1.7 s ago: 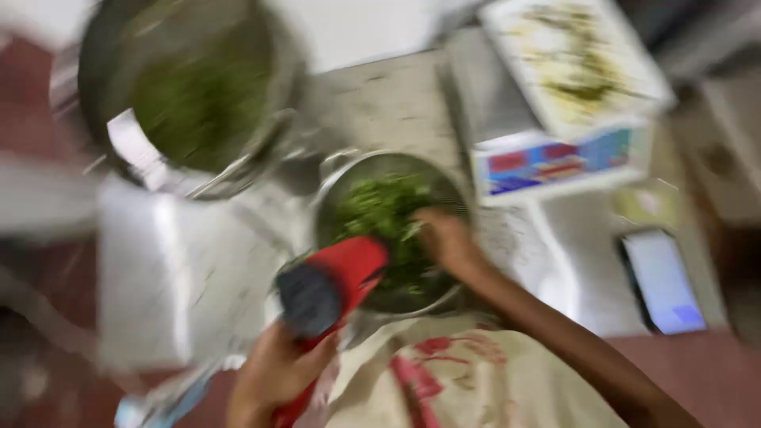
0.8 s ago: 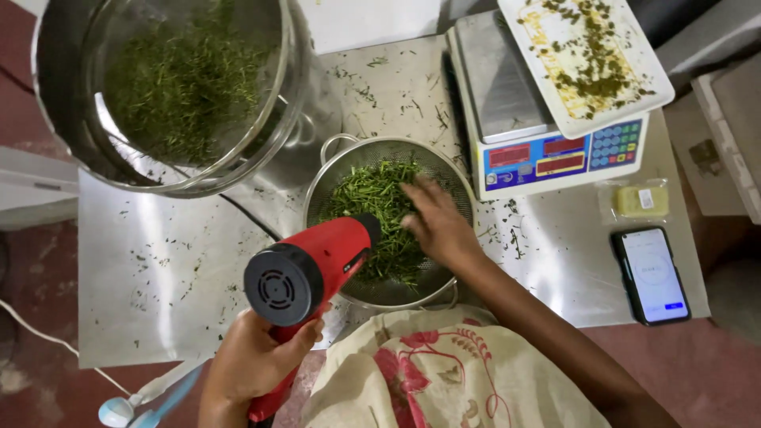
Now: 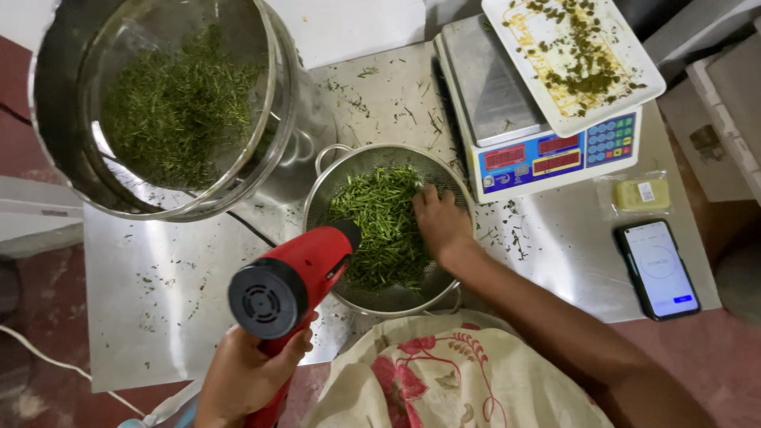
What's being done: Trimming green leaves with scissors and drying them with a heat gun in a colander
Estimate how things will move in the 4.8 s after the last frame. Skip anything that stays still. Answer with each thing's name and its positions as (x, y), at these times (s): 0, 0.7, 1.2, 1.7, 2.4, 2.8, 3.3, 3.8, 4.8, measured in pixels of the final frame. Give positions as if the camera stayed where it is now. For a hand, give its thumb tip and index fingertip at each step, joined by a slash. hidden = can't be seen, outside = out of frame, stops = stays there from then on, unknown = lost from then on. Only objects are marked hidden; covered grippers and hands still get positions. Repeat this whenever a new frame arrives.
red heat gun: (289, 289) (305, 296) (296, 298) (283, 296) (273, 299) (262, 310) (284, 301) (282, 313) (270, 319)
small heap of cut green leaves: (380, 226) (383, 225) (373, 229) (381, 234) (375, 235) (380, 237) (389, 242) (386, 235) (390, 231)
left hand: (305, 337)/(305, 325) (317, 342)/(307, 343) (315, 345)/(317, 332) (307, 339)/(310, 324) (296, 346)/(299, 327) (288, 357)/(289, 344) (303, 348)/(298, 351) (301, 362)/(294, 368) (290, 371)/(286, 361)
right hand: (435, 220)/(421, 200) (441, 200)/(426, 193) (398, 256)/(384, 198) (371, 258)/(341, 185) (402, 259)/(382, 219) (350, 255)/(341, 218) (410, 244)/(402, 235) (403, 267)/(381, 222) (371, 263)/(350, 229)

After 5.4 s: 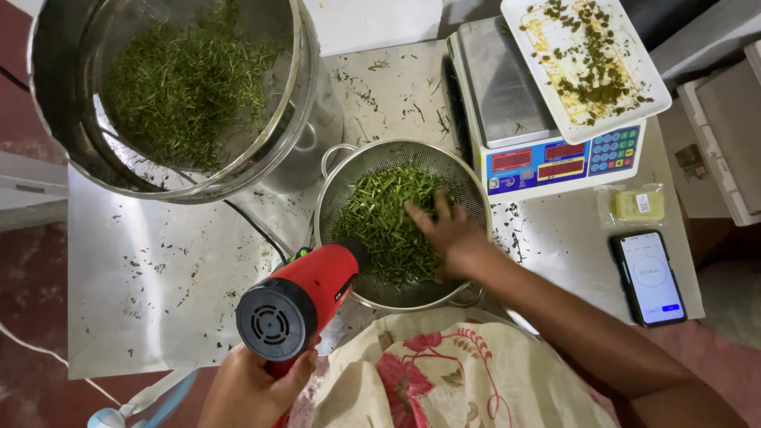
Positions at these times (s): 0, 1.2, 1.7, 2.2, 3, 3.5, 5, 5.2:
red heat gun: (295, 308) (320, 309) (297, 311) (306, 311) (302, 310) (331, 309) (345, 313) (286, 317)
left hand: (309, 359)/(315, 347) (329, 360)/(315, 366) (314, 362)/(306, 363) (320, 359)/(305, 362) (320, 362)/(310, 368) (337, 361)/(325, 361) (343, 366)/(341, 356) (309, 372)/(296, 377)
right hand: (439, 284)/(407, 200) (414, 246)/(427, 172) (412, 239)/(410, 186) (409, 221)/(400, 165) (408, 217)/(397, 197) (433, 205)/(424, 190) (444, 201)/(435, 189) (382, 281)/(398, 198)

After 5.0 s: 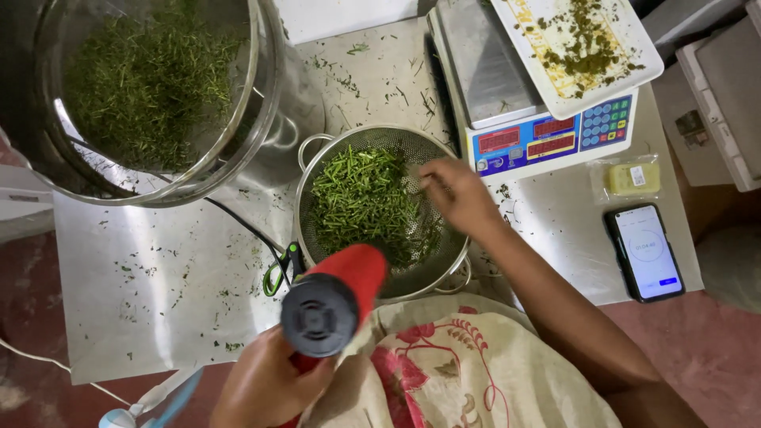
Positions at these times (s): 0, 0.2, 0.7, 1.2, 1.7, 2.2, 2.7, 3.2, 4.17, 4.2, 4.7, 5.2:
red heat gun: (331, 307) (272, 315) (265, 318) (330, 300) (370, 247) (368, 283) (286, 304) (263, 306) (280, 295) (280, 297) (248, 312) (257, 300)
left hand: (330, 361)/(329, 351) (297, 368)/(286, 374) (290, 368)/(287, 345) (335, 348)/(325, 349) (376, 288)/(375, 276) (363, 333)/(362, 322) (304, 354)/(306, 338) (285, 358)/(285, 345) (294, 347)/(284, 355) (295, 351)/(287, 357) (274, 355)/(270, 338) (280, 347)/(283, 327)
right hand: (427, 185)/(417, 174) (371, 271)/(381, 185) (404, 248)/(389, 234) (437, 165)/(423, 162) (453, 157)/(438, 159) (439, 170)/(429, 165) (398, 255)/(392, 236) (361, 274)/(343, 197) (418, 193)/(407, 184) (414, 193)/(404, 184) (372, 250)/(343, 219) (361, 208)/(344, 173)

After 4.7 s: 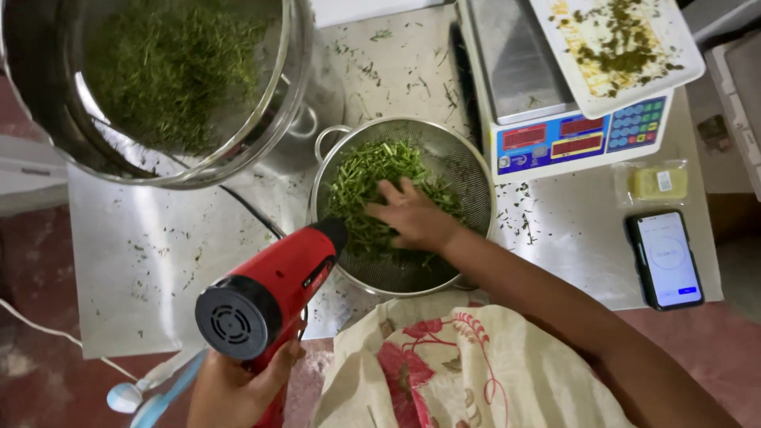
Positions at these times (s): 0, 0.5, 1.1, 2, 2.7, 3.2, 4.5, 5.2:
red heat gun: (269, 300) (278, 288) (276, 291) (277, 293) (302, 286) (309, 284) (320, 263) (328, 232)
small heap of cut green leaves: (385, 197) (391, 213) (394, 216) (405, 219) stops
left hand: (294, 344)/(289, 326) (301, 337)/(303, 316) (300, 338)/(301, 325) (298, 343)/(300, 325) (315, 335)/(305, 337) (324, 330)/(317, 327) (334, 305)/(329, 295) (345, 274)/(333, 263)
right hand: (391, 243)/(363, 210) (384, 201)/(367, 164) (416, 237)/(385, 242) (390, 251)/(377, 218) (419, 272)/(417, 194) stops

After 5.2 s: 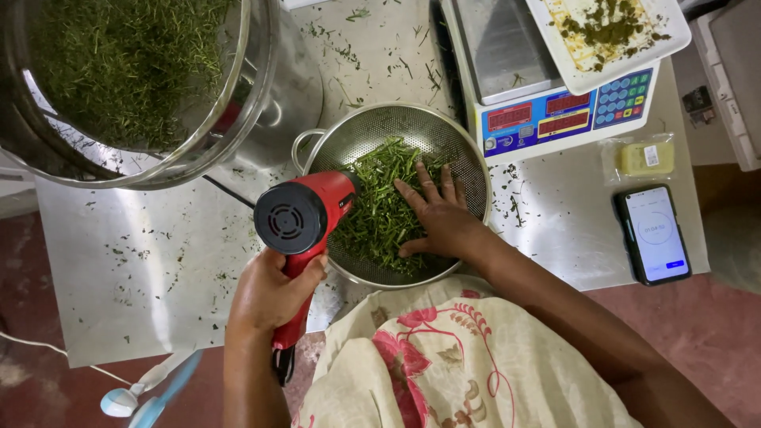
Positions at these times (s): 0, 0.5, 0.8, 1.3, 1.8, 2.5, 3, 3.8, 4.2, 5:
red heat gun: (306, 222) (307, 223) (312, 210) (322, 199) (268, 279) (232, 311) (191, 314) (199, 254) (203, 260) (209, 262)
left hand: (325, 265)/(313, 254) (323, 265)/(314, 250) (337, 253)/(321, 242) (351, 243)/(335, 235) (295, 325)/(297, 306) (256, 366)/(260, 333) (228, 357)/(219, 362) (232, 286)/(181, 270) (240, 293)/(188, 275) (400, 249)/(419, 172)
right hand: (400, 256)/(397, 180) (400, 256)/(396, 180) (399, 255)/(396, 180) (399, 253)/(403, 191) (381, 167)/(387, 169) (374, 158)/(363, 163) (399, 169)/(414, 169) (396, 268)/(382, 193) (403, 229)/(393, 201) (436, 179)/(433, 160)

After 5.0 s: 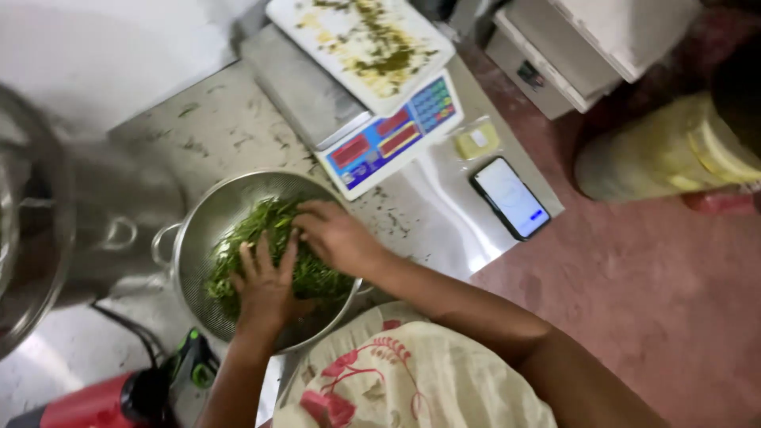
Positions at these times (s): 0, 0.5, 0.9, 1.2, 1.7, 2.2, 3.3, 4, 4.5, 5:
small heap of cut green leaves: (276, 259) (281, 261) (284, 259) (293, 249) (287, 255) (276, 267) (274, 265) (274, 256) (280, 257) (277, 261)
left hand: (308, 307)/(293, 232) (270, 264)/(240, 237) (301, 277)/(267, 244) (316, 273)/(273, 232) (266, 267)/(237, 234) (224, 305)/(221, 277) (253, 301)/(245, 298) (281, 276)/(273, 261) (284, 226)/(273, 224) (286, 239)/(270, 220)
right hand: (301, 235)/(292, 220) (309, 242)/(298, 225) (318, 242)/(291, 222) (319, 246)/(289, 216) (317, 243)/(299, 228) (318, 264)/(301, 242) (300, 242)/(298, 234) (302, 226)/(289, 220) (315, 213)/(302, 214) (290, 232)/(285, 224)

